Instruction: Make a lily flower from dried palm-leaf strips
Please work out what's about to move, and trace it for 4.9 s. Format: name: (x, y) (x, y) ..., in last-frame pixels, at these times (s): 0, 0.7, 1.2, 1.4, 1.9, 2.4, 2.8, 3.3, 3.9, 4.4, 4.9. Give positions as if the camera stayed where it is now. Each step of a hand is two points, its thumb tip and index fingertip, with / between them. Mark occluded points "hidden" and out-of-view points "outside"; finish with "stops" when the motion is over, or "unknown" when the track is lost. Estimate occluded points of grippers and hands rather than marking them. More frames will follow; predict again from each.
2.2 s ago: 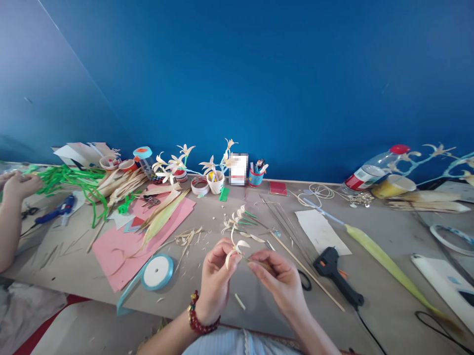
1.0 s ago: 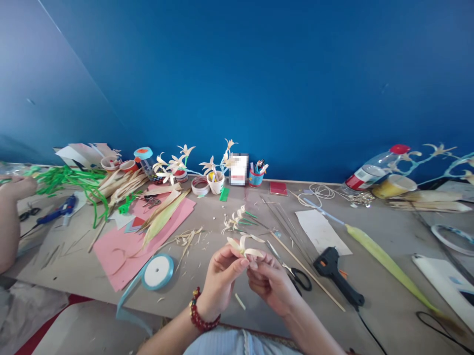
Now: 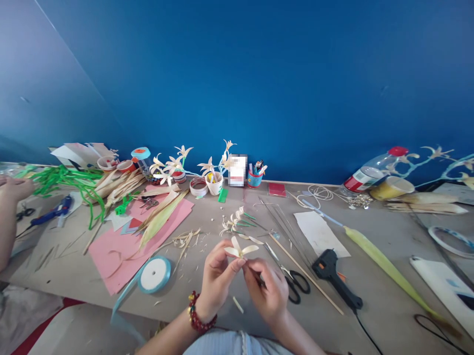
dried palm-leaf lily flower: (240, 253) (228, 245) (224, 241) (225, 244) (226, 245) (231, 246) (234, 246) (238, 248) stops
black hot glue gun: (331, 273) (331, 273) (331, 273) (331, 273) (336, 273) (338, 274) (341, 276) (271, 281) (267, 283) stops
left hand: (242, 259)/(242, 265) (226, 249)/(227, 256) (223, 247)/(221, 251) (225, 249)/(223, 253) (225, 250)/(224, 254) (229, 251)/(228, 256) (235, 253)/(232, 258) (237, 255)/(234, 260) (238, 258)/(236, 264) stops
right hand: (247, 266)/(244, 273) (272, 257)/(267, 256) (277, 245)/(273, 244) (320, 249)/(319, 242) (337, 281)/(339, 274) unknown

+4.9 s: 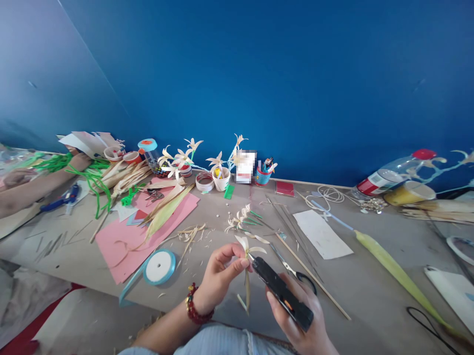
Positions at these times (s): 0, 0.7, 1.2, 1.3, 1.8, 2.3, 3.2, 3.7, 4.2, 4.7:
dried palm-leaf lily flower: (247, 250) (246, 250) (228, 237) (223, 235) (219, 238) (230, 240) (253, 248) (253, 247) (251, 246) (261, 254)
black hot glue gun: (282, 293) (280, 293) (305, 278) (318, 266) (333, 262) (336, 271) stops
curled palm-leaf petal: (259, 238) (259, 238) (259, 238) (259, 238) (259, 238) (259, 238) (266, 252) (268, 256) (284, 261) (276, 260)
left hand: (247, 260)/(245, 266) (246, 259)/(245, 265) (230, 249)/(228, 258) (225, 244)/(224, 253) (220, 247)/(218, 252) (230, 251)/(227, 255) (255, 260)/(252, 263) (254, 257)/(251, 262) (253, 259)/(249, 262) (262, 263)/(259, 269)
right hand: (275, 292)/(274, 299) (274, 293)/(272, 301) (295, 281)/(297, 276) (310, 273)/(313, 269) (326, 263)/(326, 258) (263, 238)/(259, 242) (276, 250)/(279, 258) (281, 260)/(279, 257) (288, 262)/(286, 263) (272, 256)/(271, 258)

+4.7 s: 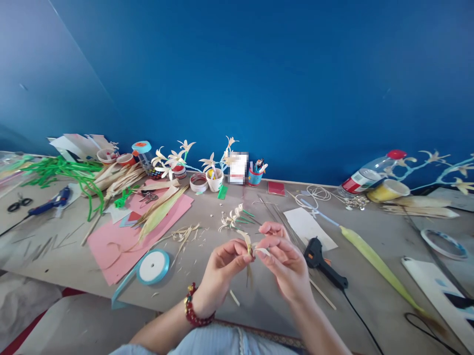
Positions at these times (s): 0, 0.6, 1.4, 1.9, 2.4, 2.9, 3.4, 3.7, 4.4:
curled palm-leaf petal: (263, 251) (260, 247) (258, 242) (259, 263) (262, 260) (262, 254) (261, 254) (263, 249) (264, 247)
right hand: (260, 248)/(258, 250) (257, 246)/(258, 248) (258, 242)/(258, 240) (264, 263)/(260, 260) (256, 257)/(255, 259) (257, 254)/(257, 259) (257, 256)/(259, 254) (255, 256)/(254, 254) (257, 255)/(255, 254)

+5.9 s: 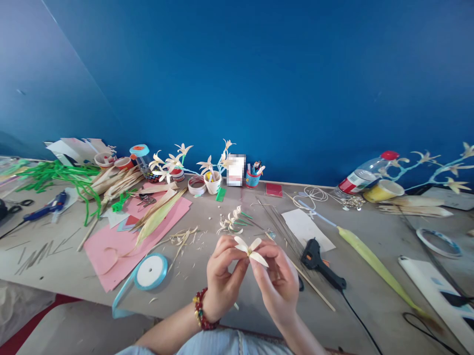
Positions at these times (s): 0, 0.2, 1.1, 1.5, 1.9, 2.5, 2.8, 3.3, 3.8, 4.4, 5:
dried palm-leaf lily flower: (249, 251) (250, 253) (247, 263) (249, 277) (248, 276) (237, 269) (234, 266) (205, 249) (213, 251) (225, 264) (221, 260)
curled palm-leaf petal: (258, 258) (258, 262) (251, 280) (247, 296) (247, 294) (232, 284) (228, 280) (196, 259) (208, 261) (224, 281) (217, 273)
left hand: (247, 258)/(250, 264) (246, 259)/(251, 264) (244, 263)/(249, 268) (246, 276)/(248, 283) (245, 276)/(248, 282) (234, 269)/(240, 278) (231, 266)/(239, 275) (208, 253)/(213, 257) (215, 256)/(219, 258) (222, 263)/(230, 268) (220, 262)/(226, 267)
right hand: (256, 259)/(255, 261) (257, 261)/(255, 265) (267, 265)/(263, 265) (258, 260)/(253, 273) (257, 258)/(257, 271) (284, 252)/(275, 255) (273, 252)/(278, 265) (286, 255)/(281, 252) (253, 250)/(258, 259) (246, 260)/(246, 259) (244, 249)/(241, 251)

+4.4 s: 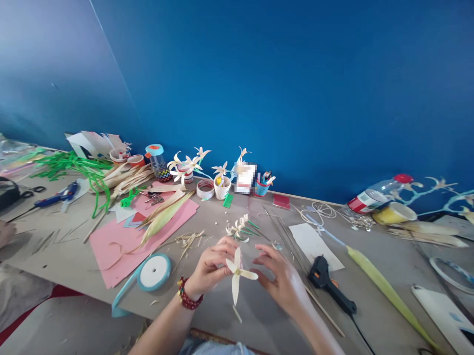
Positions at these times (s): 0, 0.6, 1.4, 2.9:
dried palm-leaf lily flower: (237, 271) (233, 267) (230, 241) (239, 246)
curled palm-leaf petal: (236, 289) (229, 280) (234, 250) (244, 257)
left hand: (234, 270)/(242, 276) (233, 269)/(238, 275) (231, 252)/(230, 253) (239, 253)/(236, 255)
right hand: (255, 270)/(254, 269) (255, 258)/(252, 260) (262, 251)/(254, 250) (302, 273)/(302, 262)

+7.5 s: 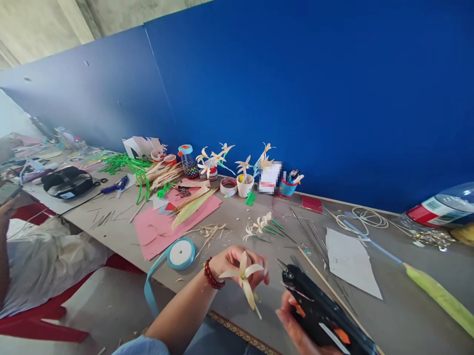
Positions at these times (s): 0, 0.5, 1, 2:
dried palm-leaf lily flower: (243, 275) (244, 272) (261, 274) (274, 269)
black hot glue gun: hidden (320, 309) (328, 300) (320, 285)
curled palm-leaf petal: (249, 294) (251, 289) (272, 285) (281, 286)
left hand: (240, 285)/(238, 285) (242, 283)/(241, 281) (259, 276)/(254, 280) (271, 271)/(271, 274)

